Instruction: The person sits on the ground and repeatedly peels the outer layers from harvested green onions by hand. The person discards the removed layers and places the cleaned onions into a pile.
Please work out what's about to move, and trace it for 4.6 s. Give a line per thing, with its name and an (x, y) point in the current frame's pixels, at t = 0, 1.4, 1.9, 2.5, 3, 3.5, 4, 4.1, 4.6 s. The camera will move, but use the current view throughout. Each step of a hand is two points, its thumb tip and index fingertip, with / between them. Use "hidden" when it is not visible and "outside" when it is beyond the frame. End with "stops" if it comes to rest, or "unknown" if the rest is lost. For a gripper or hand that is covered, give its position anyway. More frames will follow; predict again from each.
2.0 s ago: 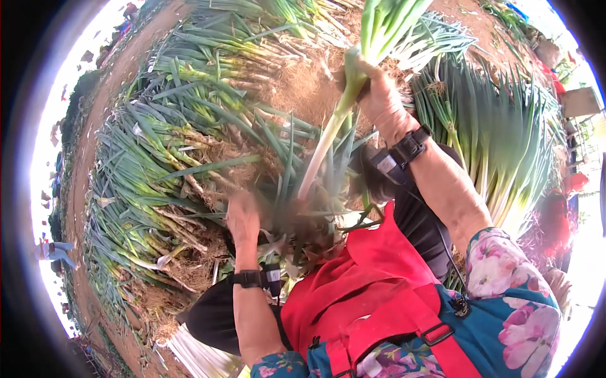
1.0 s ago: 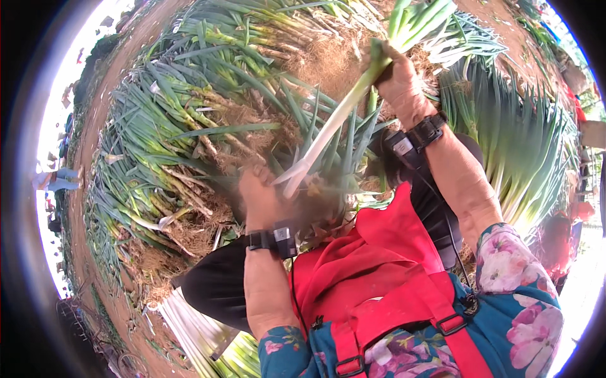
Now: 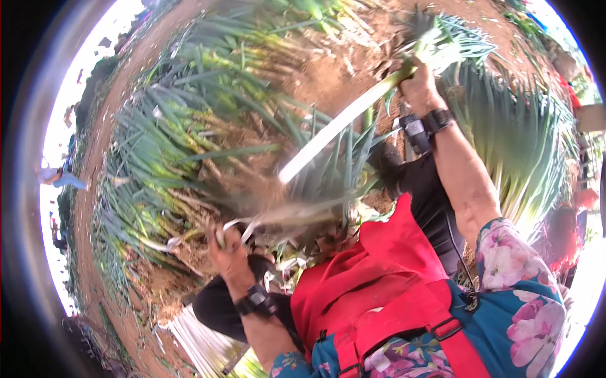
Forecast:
green onion with long white stalk: (381, 89) (326, 134) (327, 136) (329, 132) (314, 112) (335, 133) (345, 129) (357, 120) (385, 99)
outer onion leaf with pale sheath: hidden hidden hidden hidden (294, 127) (307, 142) (301, 143) (305, 143) (264, 205)
left hand: (218, 232)/(223, 221) (320, 142)/(317, 138) (323, 139)/(318, 132) (324, 148)/(330, 146) (308, 141)/(313, 137) (316, 148)/(324, 144) (307, 155)/(310, 153) (309, 160)/(315, 159) (276, 226)/(271, 223)
right hand: (406, 54)/(399, 56) (312, 115)/(313, 116) (317, 117)/(314, 117) (326, 103)/(313, 103) (309, 112)/(303, 105) (327, 105)/(304, 106) (355, 83)/(318, 83) (369, 75)/(330, 73) (427, 41)/(394, 31)

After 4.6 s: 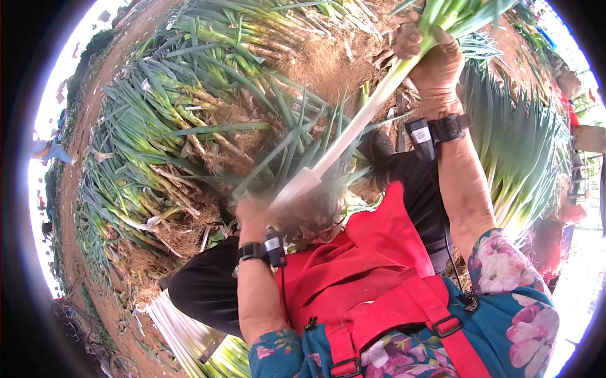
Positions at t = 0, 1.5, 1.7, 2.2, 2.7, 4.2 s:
green onion with long white stalk: (390, 83) (382, 68) (381, 67) (376, 79) (375, 85) (329, 93)
left hand: (260, 208)/(255, 204) (318, 175)/(309, 164) (321, 185)/(311, 175) (319, 183)/(310, 179) (320, 187)/(314, 181) (322, 130)/(301, 112)
right hand: (443, 31)/(409, 16) (409, 29)/(392, 27) (401, 32)/(388, 31) (395, 44)/(382, 46) (389, 46)/(391, 49) (339, 64)/(326, 71)

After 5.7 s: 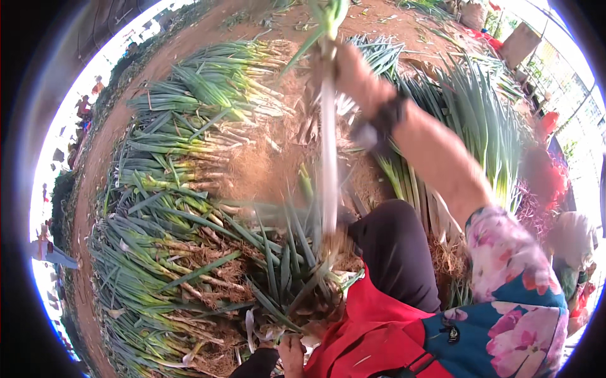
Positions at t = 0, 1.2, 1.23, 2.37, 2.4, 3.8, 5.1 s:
green onion with long white stalk: hidden (173, 249) (173, 249) (186, 262) (186, 270) (207, 287) (199, 306)
left hand: (297, 333)/(301, 337) (276, 329)/(272, 323) (277, 330)/(273, 324) (252, 324)/(248, 321) (246, 321)/(243, 319) (183, 286)/(188, 282) (161, 305)/(164, 303)
right hand: (335, 39)/(321, 48) (209, 270)/(212, 271) (207, 277)/(209, 278) (228, 271)/(229, 279) (229, 276)/(229, 285) (235, 258)/(235, 265) (279, 324)/(274, 320)

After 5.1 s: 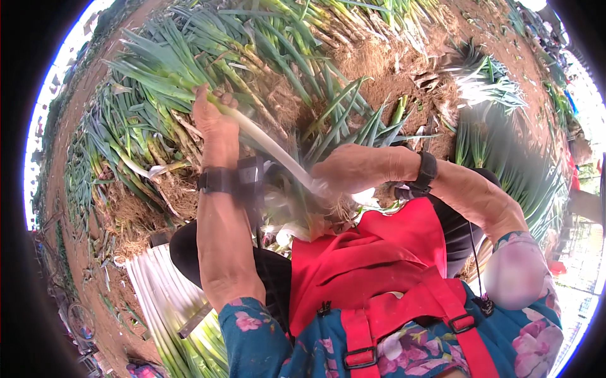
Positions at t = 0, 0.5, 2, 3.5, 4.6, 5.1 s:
green onion with long white stalk: (237, 117) (233, 123) (399, 93) (421, 91) (417, 106) (415, 97)
white strip of onion skin: (320, 187) (375, 264) (414, 152) (414, 152) hidden hidden
left hand: (202, 84)/(204, 87) (203, 93)/(216, 92) (389, 94)/(388, 94) (311, 148)/(309, 140) (320, 126)/(315, 124) (274, 128)/(269, 126)
right hand: (328, 187)/(323, 181) (385, 250)/(385, 242) (413, 70)/(401, 71) (452, 60)/(438, 57) (447, 63)/(442, 68) (447, 62)/(435, 62)

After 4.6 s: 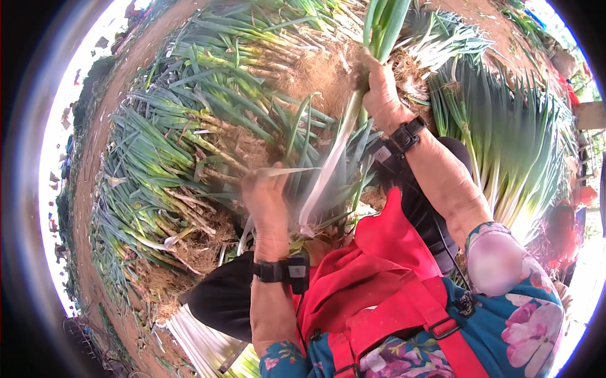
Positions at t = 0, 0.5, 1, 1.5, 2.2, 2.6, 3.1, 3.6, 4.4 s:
green onion with long white stalk: (353, 109) (347, 102) (323, 112) (323, 112) (326, 124) (324, 125) (327, 118) stops
left hand: (267, 172)/(263, 171) (239, 184)/(237, 182) (320, 124)/(315, 122) (307, 136)/(296, 126) (319, 135)/(323, 129) (323, 144)/(315, 128) (308, 141)/(298, 135) (319, 137)/(320, 144) (303, 157)/(299, 154)
right hand: (361, 51)/(360, 58) (359, 51)/(350, 57) (324, 83)/(317, 92) (330, 76)/(320, 87) (329, 74)/(317, 84) (333, 71)/(321, 78) (343, 71)/(336, 74) (343, 73)/(333, 77) (350, 68)/(341, 72)

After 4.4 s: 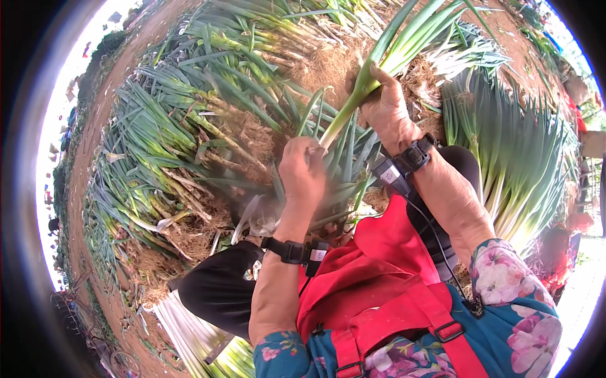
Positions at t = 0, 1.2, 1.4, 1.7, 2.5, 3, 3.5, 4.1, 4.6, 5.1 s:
green onion with long white stalk: (347, 112) (367, 99) (358, 100) (357, 102) (358, 104) (360, 90) (358, 100) (350, 106) (358, 107) (361, 108)
left hand: (313, 151)/(310, 146) (240, 185)/(229, 169) (310, 155)/(296, 138) (303, 145)/(304, 143) (331, 167)/(309, 134) (331, 141)/(325, 127) (327, 138)/(327, 132) (337, 131)/(323, 108) (280, 159)/(281, 152) (304, 163)/(298, 155)
right hand: (373, 65)/(363, 68) (407, 52)/(401, 54) (396, 53)/(388, 54) (397, 54)/(388, 56) (389, 63)/(386, 65) (387, 49)/(372, 48) (381, 59)/(378, 64) (376, 62)/(374, 67) (392, 60)/(392, 68) (391, 64)/(389, 70)

